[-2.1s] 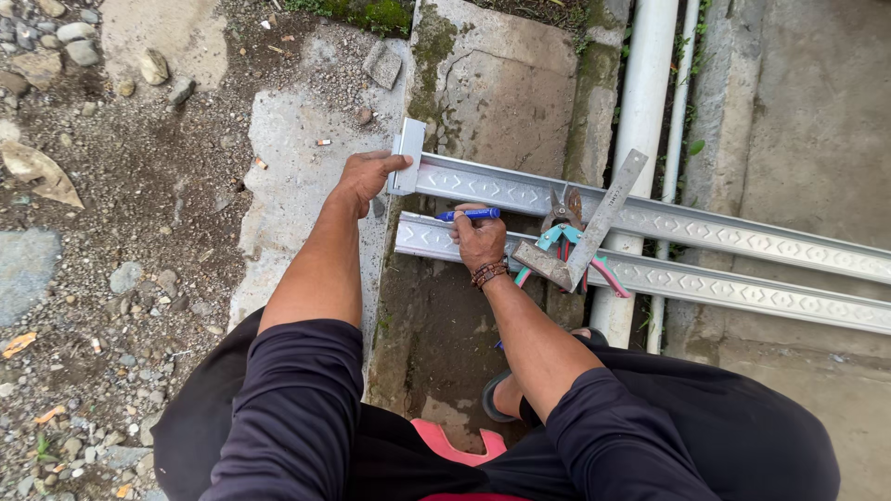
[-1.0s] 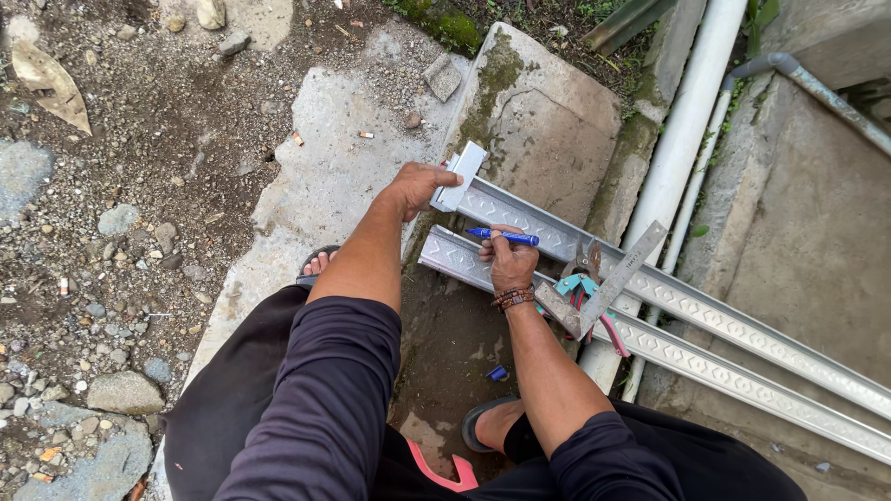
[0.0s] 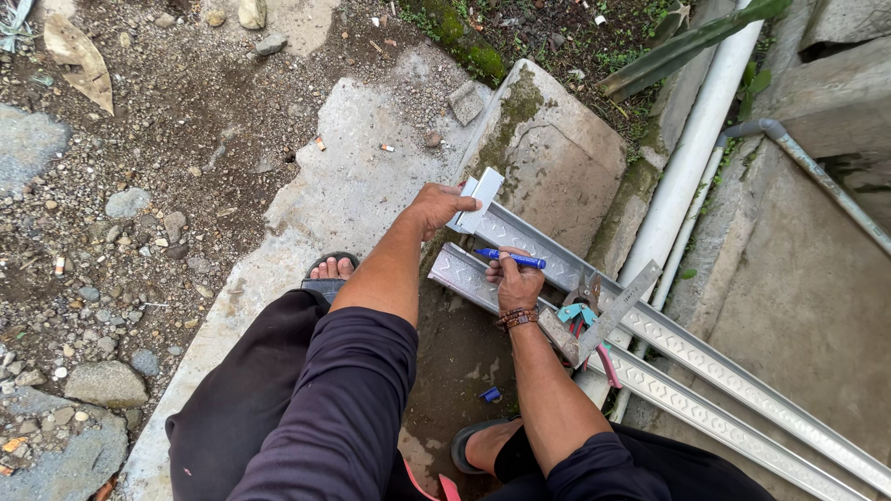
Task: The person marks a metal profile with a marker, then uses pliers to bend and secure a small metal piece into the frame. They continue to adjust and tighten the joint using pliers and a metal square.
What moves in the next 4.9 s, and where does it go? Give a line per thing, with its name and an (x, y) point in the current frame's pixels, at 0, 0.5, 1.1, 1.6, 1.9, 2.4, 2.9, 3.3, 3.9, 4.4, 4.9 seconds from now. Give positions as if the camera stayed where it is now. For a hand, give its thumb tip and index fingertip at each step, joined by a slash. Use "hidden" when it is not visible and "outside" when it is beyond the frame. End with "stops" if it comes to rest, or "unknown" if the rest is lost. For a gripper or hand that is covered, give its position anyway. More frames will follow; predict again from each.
short metal channel piece: (477, 200) (477, 200) (476, 199) (474, 199) (470, 200) (468, 199) (469, 199) (469, 199) (470, 199) (472, 209) (464, 372)
blue marker: (512, 257) (510, 255) (510, 253) (511, 234) (512, 207) (506, 206) (501, 223) (493, 232) (501, 228) (578, 214) (614, 216)
left hand: (485, 206)/(470, 192) (484, 204)/(473, 198) (484, 204)/(474, 197) (482, 202)/(473, 194) (478, 204)/(463, 177) (477, 203)/(466, 181) (474, 204)/(465, 182) (474, 204)/(465, 182) (479, 202)/(468, 181) (481, 224)/(461, 179) (450, 396)/(467, 342)
right hand: (504, 246)/(499, 242) (501, 243)/(498, 240) (502, 243)/(498, 238) (503, 221)/(500, 220) (501, 193)/(505, 192) (492, 191)/(498, 187) (489, 212)/(491, 211) (478, 222)/(480, 220) (489, 213)/(494, 207) (576, 193)/(570, 194) (597, 215)/(603, 220)

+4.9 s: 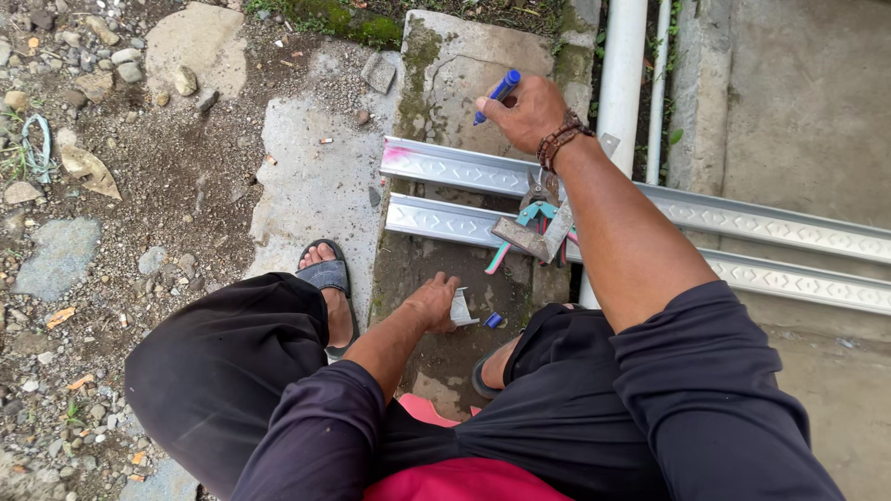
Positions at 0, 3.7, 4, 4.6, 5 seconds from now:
blue marker: (496, 97) hidden (691, 246) (507, 313) (572, 247)
blue marker cap: (493, 320) hidden hidden hidden (545, 250)
left hand: (453, 333)/(456, 281) (374, 182)/(376, 148) (363, 175)/(367, 138) (446, 213)/(446, 196) (470, 187)/(479, 179)

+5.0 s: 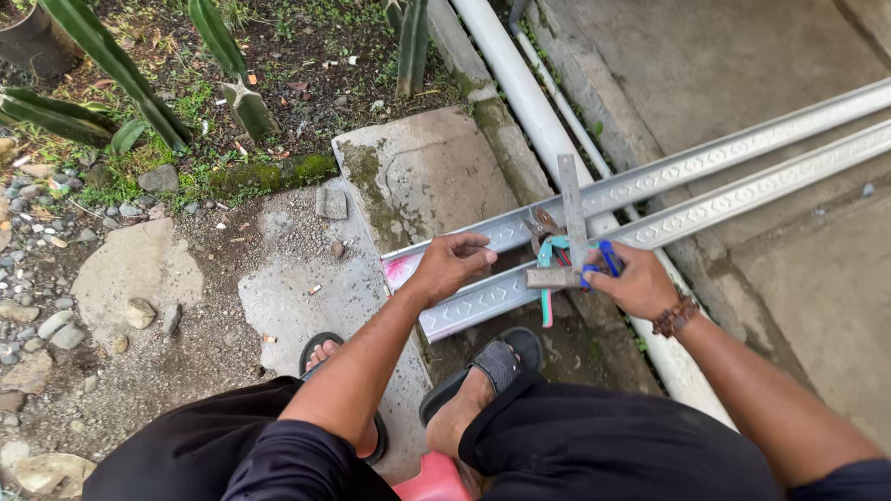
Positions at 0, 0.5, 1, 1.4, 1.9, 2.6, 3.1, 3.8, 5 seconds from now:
blue marker: (610, 259) (478, 209) (497, 203) (503, 207) (471, 232) (462, 233) (479, 215) (563, 324) (548, 362)
blue marker cap: (588, 274) (468, 224) (463, 241) (442, 228) (428, 221) (428, 220) (440, 217) hidden hidden
left hand: (491, 258)/(489, 246) (474, 241)/(475, 237) (467, 253)/(463, 242) (449, 235)/(447, 231) (427, 216)/(449, 223) (431, 218)/(449, 225) (436, 208)/(446, 207) (402, 235)/(389, 232) (422, 347)/(406, 300)
right hand: (587, 274)/(591, 264) (466, 228)/(470, 224) (492, 198)/(490, 208) (493, 208)/(494, 207) (468, 242)/(466, 224) (458, 245)/(454, 220) (470, 222)/(467, 211) (550, 316)/(571, 319) (562, 249)/(592, 245)

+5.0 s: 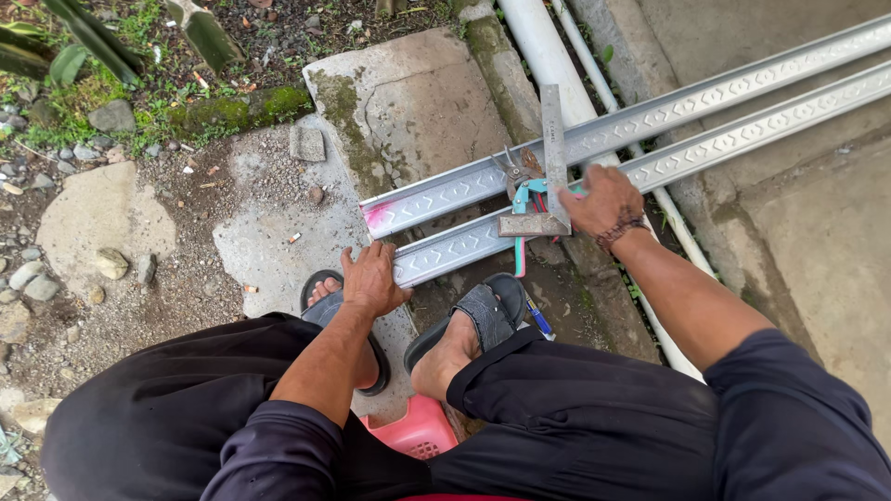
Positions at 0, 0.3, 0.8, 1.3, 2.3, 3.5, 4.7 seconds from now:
metal try square: (555, 164) (556, 157) (567, 160) (594, 205) (639, 267) (591, 264) (591, 264)
teal and pink tin snips: (530, 189) (530, 189) (529, 192) (589, 255) (580, 309) stops
red and black pliers: (539, 189) (539, 189) (539, 189) (539, 189) (539, 189) (528, 190) (476, 159)
left hand: (408, 296)/(391, 249) (412, 296)/(394, 249) (419, 275)/(373, 245) (377, 225)/(353, 227) (379, 219)/(358, 221) (376, 196)/(345, 201) (371, 217)/(365, 239)
right hand: (557, 193)/(590, 189) (532, 218)/(578, 187) (552, 203)/(587, 189) (617, 257)/(636, 233) (611, 311)/(636, 301) (535, 229)/(562, 210) (458, 170)/(467, 182)

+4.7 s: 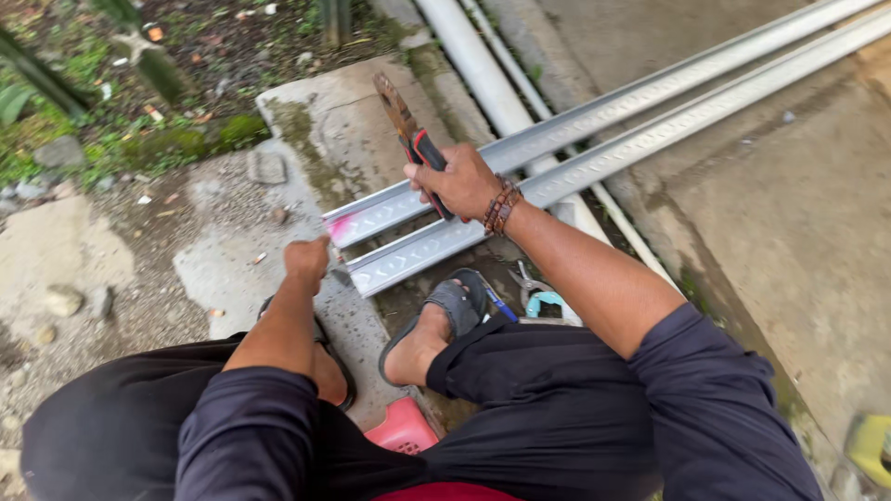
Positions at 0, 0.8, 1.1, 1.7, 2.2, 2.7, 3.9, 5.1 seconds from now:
long metal profile with pink-stained end: (585, 121) (496, 138) (505, 131) (547, 105) (542, 105) (515, 113) (508, 115) (488, 124)
red and black pliers: (419, 143) (380, 245) (397, 230) (422, 203) (387, 257) (371, 261) (368, 257) (348, 250)
left hand: (334, 229)/(330, 252) (358, 230)/(358, 232) (349, 211)/(353, 216) (331, 179)/(345, 197) (324, 156)/(320, 168) (332, 169)/(337, 183) (379, 209)/(384, 202) (379, 209)/(377, 204)
right hand: (410, 171)/(420, 182) (406, 269)/(402, 270) (419, 255)/(415, 258) (417, 226)/(418, 223) (385, 278)/(388, 281) (374, 284)/(381, 290) (379, 293)/(374, 294) (349, 273)/(356, 277)

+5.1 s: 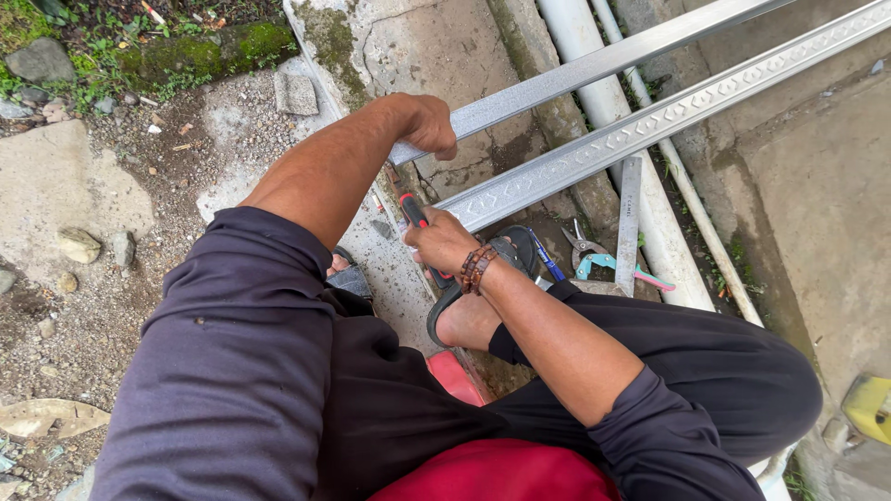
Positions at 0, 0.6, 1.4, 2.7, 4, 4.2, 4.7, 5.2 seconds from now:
red and black pliers: (414, 212) (412, 213) (417, 218) (427, 223) (451, 224) (447, 218) (438, 213) (436, 223)
left hand: (438, 159)/(431, 150) (436, 161)/(434, 150) (438, 154)/(431, 151) (434, 160)/(436, 157) (440, 146)/(441, 130) (443, 151)/(445, 135) (444, 156)/(441, 144) (440, 159)/(438, 146)
right hand: (406, 233)/(410, 235) (398, 235)/(409, 245) (416, 244)/(424, 228) (429, 255)/(427, 248) (452, 257)/(452, 261) (448, 247)/(439, 249) stops

